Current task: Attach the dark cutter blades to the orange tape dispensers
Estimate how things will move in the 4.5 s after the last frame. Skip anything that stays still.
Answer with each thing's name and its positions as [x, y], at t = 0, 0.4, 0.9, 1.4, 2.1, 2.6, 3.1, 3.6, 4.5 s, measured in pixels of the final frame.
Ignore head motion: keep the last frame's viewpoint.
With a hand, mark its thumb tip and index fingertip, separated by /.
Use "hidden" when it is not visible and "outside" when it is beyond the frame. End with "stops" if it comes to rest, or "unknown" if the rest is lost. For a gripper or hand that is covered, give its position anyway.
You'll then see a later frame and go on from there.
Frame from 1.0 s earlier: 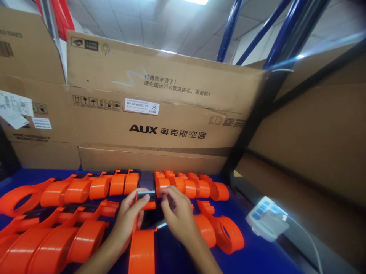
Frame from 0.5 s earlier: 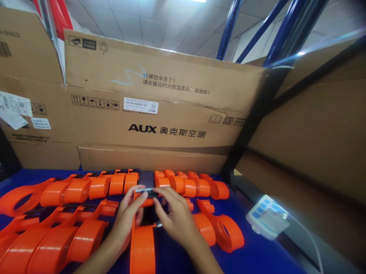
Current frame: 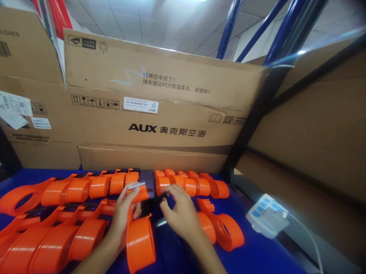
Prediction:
orange tape dispenser: [140, 234] [142, 238] [144, 240] [147, 240] [128, 233] [117, 222] [134, 212] [163, 198] hidden
thin metal cutter blade: [136, 185] [140, 188] [147, 192] [157, 192] [177, 181] [144, 208] hidden hidden hidden
left hand: [139, 186]/[142, 190] [142, 189]/[143, 189] [147, 193]/[147, 187] [154, 199]/[154, 192] [136, 186]/[139, 188] [121, 179]/[124, 192] [124, 180]/[124, 181] [138, 185]/[140, 187] [151, 196]/[152, 200]
right hand: [166, 199]/[161, 196] [163, 211]/[160, 210] [160, 194]/[157, 196] [157, 193]/[156, 193] [177, 181]/[176, 181] [152, 207]/[149, 212] [156, 200]/[150, 192] [171, 202]/[169, 186] unknown

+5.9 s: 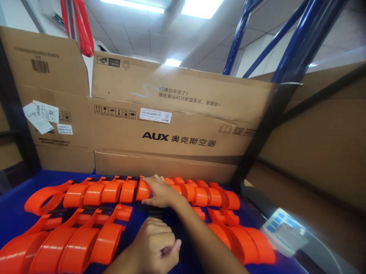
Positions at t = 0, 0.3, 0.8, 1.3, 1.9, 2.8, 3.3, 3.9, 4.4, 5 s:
orange tape dispenser: [144, 190] [148, 180] [160, 193] [160, 218] [166, 231] [167, 234] [158, 233] [152, 231] [154, 234] [163, 240]
black plastic cutter plate: hidden hidden [160, 168] [159, 181] [165, 189] [162, 191] [159, 188] [148, 181] [157, 187] [160, 197]
thin metal cutter blade: hidden hidden hidden [159, 176] [165, 184] [162, 187] [159, 184] [148, 177] [157, 184] [160, 193]
dark blue plastic clip: hidden hidden hidden hidden [171, 196] [170, 198] [166, 193] [157, 184] [164, 193] hidden
left hand: [178, 241]/[165, 257] [171, 225]/[162, 244] [140, 188]/[143, 181] [151, 194]/[152, 189] [160, 197]/[160, 190] [160, 197]/[157, 184] [154, 195]/[151, 188] [144, 188]/[144, 188] [152, 192]/[150, 187] [165, 200]/[160, 196]
right hand: [144, 202]/[141, 177] [148, 194]/[146, 170] [166, 211]/[155, 177] [174, 190]/[171, 182] [170, 202]/[169, 203] [170, 202]/[166, 207] [165, 203]/[166, 208] [154, 232]/[152, 227] [166, 202]/[162, 198] [168, 206]/[165, 194]

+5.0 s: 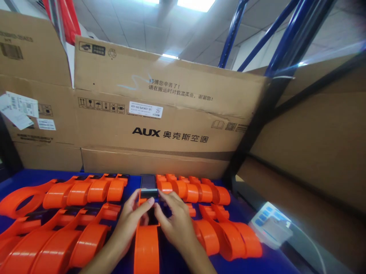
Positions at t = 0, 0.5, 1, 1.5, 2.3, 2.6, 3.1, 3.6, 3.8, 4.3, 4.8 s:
dark blue plastic clip: hidden hidden hidden hidden hidden hidden [158, 206] [160, 206] [178, 194] [167, 206] [166, 207]
right hand: [157, 204]/[155, 191] [157, 204]/[153, 195] [156, 205]/[154, 190] [159, 206]/[152, 190] [162, 208]/[154, 190] [160, 207]/[153, 189] [161, 208]/[156, 195] [165, 204]/[158, 197] [180, 190]/[172, 190] [171, 208]/[164, 204] [172, 210]/[164, 204]

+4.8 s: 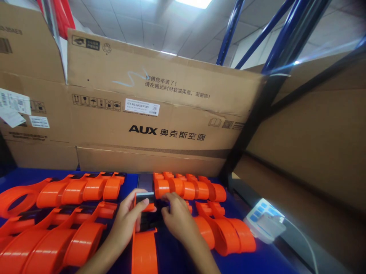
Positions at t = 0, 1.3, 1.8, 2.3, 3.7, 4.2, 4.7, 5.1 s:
orange tape dispenser: [144, 244] [132, 238] [133, 240] hidden [120, 236] [117, 231] [136, 220] [140, 210]
black plastic cutter plate: [145, 199] [158, 191] [151, 212] hidden hidden hidden hidden hidden
thin metal cutter blade: [145, 194] [136, 188] [135, 187] [145, 192] [175, 184] [143, 213] hidden hidden
left hand: [148, 197]/[148, 194] [128, 183]/[136, 201] [128, 182]/[140, 203] unknown
right hand: [168, 207]/[160, 201] [163, 197]/[161, 192] [161, 217]/[156, 213] [158, 199]/[153, 200] [174, 184]/[172, 185] [147, 212]/[142, 213] [155, 202]/[149, 198] [150, 218]/[151, 193]

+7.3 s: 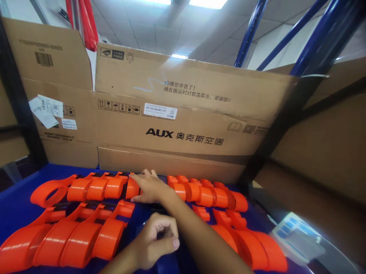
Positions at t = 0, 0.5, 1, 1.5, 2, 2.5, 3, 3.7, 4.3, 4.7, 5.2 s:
orange tape dispenser: [133, 186] [142, 166] [182, 191] [159, 222] [172, 236] [166, 238] [165, 238] [154, 244] [171, 246] [170, 246] [164, 242]
black plastic cutter plate: hidden hidden hidden [162, 181] [168, 190] [166, 193] [166, 191] [161, 194] [167, 199] [166, 201] [161, 196]
left hand: [182, 243]/[171, 246] [181, 227]/[170, 237] [148, 187]/[161, 188] [153, 197]/[152, 191] [163, 199]/[159, 189] [165, 198]/[159, 184] [163, 197]/[158, 186] [158, 197]/[155, 189] [169, 205]/[164, 194] [172, 205]/[167, 197] [166, 198]/[162, 195]
right hand: [134, 198]/[130, 176] [144, 178]/[144, 156] [183, 205]/[186, 173] [183, 215]/[178, 196] [176, 201]/[177, 210] [173, 207]/[171, 212] [175, 206]/[170, 210] [189, 223]/[189, 228] [177, 210]/[175, 192] [177, 211]/[172, 199] [176, 210]/[171, 191]

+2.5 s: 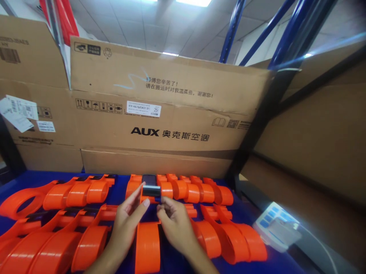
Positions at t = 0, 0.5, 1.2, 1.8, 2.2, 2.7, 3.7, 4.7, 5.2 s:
orange tape dispenser: [148, 239] [146, 239] [133, 247] [150, 247] [150, 247] [145, 243] [144, 246] [143, 249] [146, 250]
black plastic cutter plate: [151, 192] [150, 190] [145, 194] [150, 198] [150, 201] [146, 195] [146, 198] [146, 200] [149, 203]
left hand: [148, 198]/[144, 184] [146, 197]/[143, 186] [141, 197]/[140, 189] [152, 204]/[149, 194] [155, 205]/[152, 196] [149, 198]/[147, 195] [150, 198]/[148, 197] [149, 199]/[146, 198] [152, 200]/[151, 200]
right hand: [157, 206]/[155, 211] [159, 205]/[155, 210] [175, 220]/[174, 226] [161, 209]/[159, 191] [161, 209]/[156, 198] [160, 209]/[154, 190] [159, 210]/[155, 196] [173, 209]/[164, 204] [163, 206]/[155, 196]

